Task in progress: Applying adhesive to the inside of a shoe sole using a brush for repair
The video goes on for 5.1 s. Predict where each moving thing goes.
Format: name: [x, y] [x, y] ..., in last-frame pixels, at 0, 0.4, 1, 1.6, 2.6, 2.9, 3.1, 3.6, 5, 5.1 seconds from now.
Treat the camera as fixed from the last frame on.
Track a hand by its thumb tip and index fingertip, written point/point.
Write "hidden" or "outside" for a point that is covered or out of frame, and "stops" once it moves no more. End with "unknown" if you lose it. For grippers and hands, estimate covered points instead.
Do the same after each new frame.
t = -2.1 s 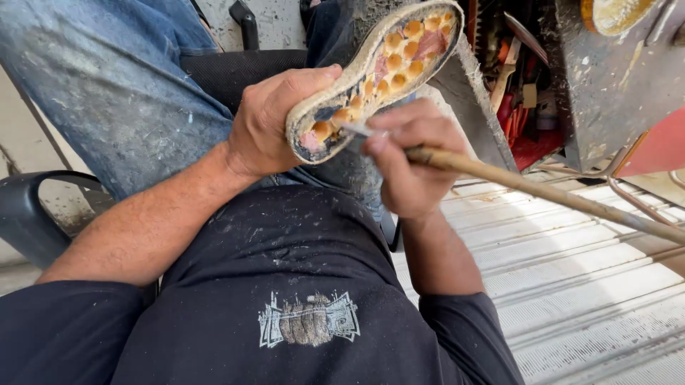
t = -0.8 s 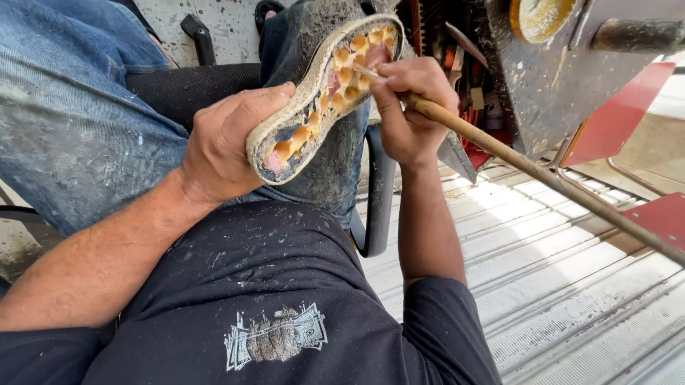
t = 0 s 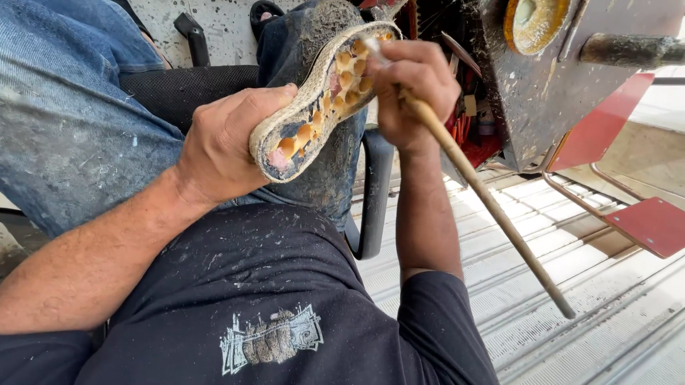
woven wedge shoe sole with honeycomb interior: [324, 101] [327, 102] [331, 106] [326, 106] [326, 100] [334, 100] [331, 103] [336, 102] [275, 241] [277, 240]
long wooden-handled brush: [471, 178] [557, 119] [521, 190] [683, 95] [619, 113] [473, 234] [468, 230] [464, 206] [420, 263] [426, 245]
left hand: [301, 140]/[291, 94] [307, 146]/[291, 92] [302, 144]/[293, 97] [302, 131]/[287, 94] [296, 137]/[282, 95] [297, 132]/[285, 97] [291, 145]/[284, 97] [303, 133]/[287, 98] [287, 102]/[305, 172] [290, 103]/[298, 173]
right hand: [376, 72]/[381, 82] [410, 61]/[423, 72] [386, 82]/[391, 97] [578, 30]/[594, 54] [558, 42]/[570, 51] [343, 169]/[366, 171] [318, 164]/[337, 169] [320, 179]/[336, 183] [304, 239]/[320, 254] [315, 216]/[336, 225]

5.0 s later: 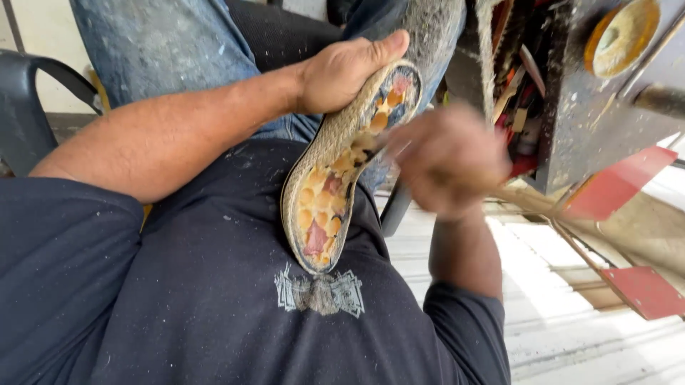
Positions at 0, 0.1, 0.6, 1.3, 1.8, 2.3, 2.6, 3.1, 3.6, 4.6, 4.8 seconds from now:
woven wedge shoe sole with honeycomb interior: [340, 166] [342, 166] [337, 172] [331, 166] [329, 163] [332, 163] [328, 165] [330, 170] [329, 162] [414, 53] [421, 52]
long wooden-handled brush: [503, 192] [513, 178] [542, 197] [462, 227] [452, 195] [451, 199] [440, 191] [520, 163] [510, 169] [682, 90] outside
left hand: [406, 32]/[387, 111] [407, 34]/[381, 109] [400, 40]/[379, 113] [383, 45]/[379, 105] [378, 49]/[374, 110] [376, 45]/[360, 73] [379, 60]/[363, 97] [384, 50]/[357, 104] [378, 50]/[351, 106] [375, 120]/[388, 29] [378, 101]/[393, 39]
right hand: [393, 152]/[403, 171] [410, 134]/[427, 147] [433, 123]/[441, 152] [385, 161]/[366, 171] [350, 164]/[368, 177] [365, 183]/[367, 201] [371, 159]/[387, 171] [413, 90]/[427, 107] [383, 150]/[398, 155] [624, 36]/[618, 55] [654, 62]/[648, 85]

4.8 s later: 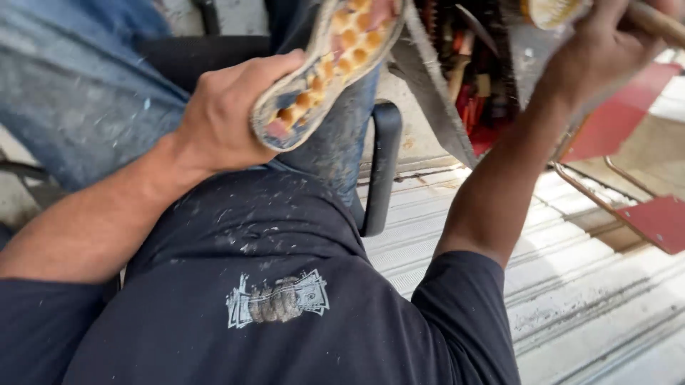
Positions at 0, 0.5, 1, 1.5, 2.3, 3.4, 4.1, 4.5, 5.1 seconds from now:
woven wedge shoe sole with honeycomb interior: [326, 66] [331, 65] [333, 70] [334, 55] [335, 58] [335, 56] [336, 58] [335, 60] [335, 51]
long wooden-handled brush: [658, 24] [495, 77] [466, 183] [532, 102] [513, 125] [505, 107] [505, 133] [484, 103] [512, 116]
left hand: [295, 130]/[296, 59] [301, 126]/[297, 61] [309, 117]/[298, 59] [307, 107]/[301, 57] [313, 106]/[305, 57] [309, 105]/[307, 56] [315, 112]/[300, 61] [323, 115]/[303, 60] [304, 110]/[305, 68]
right hand: outside/[603, 20] [361, 78]/[379, 83] [331, 120]/[351, 142] [388, 29]/[397, 45] [394, 7]/[404, 17] [381, 7]/[384, 26] [364, 90]/[380, 95] [353, 91]/[367, 121] [326, 84]/[345, 96]

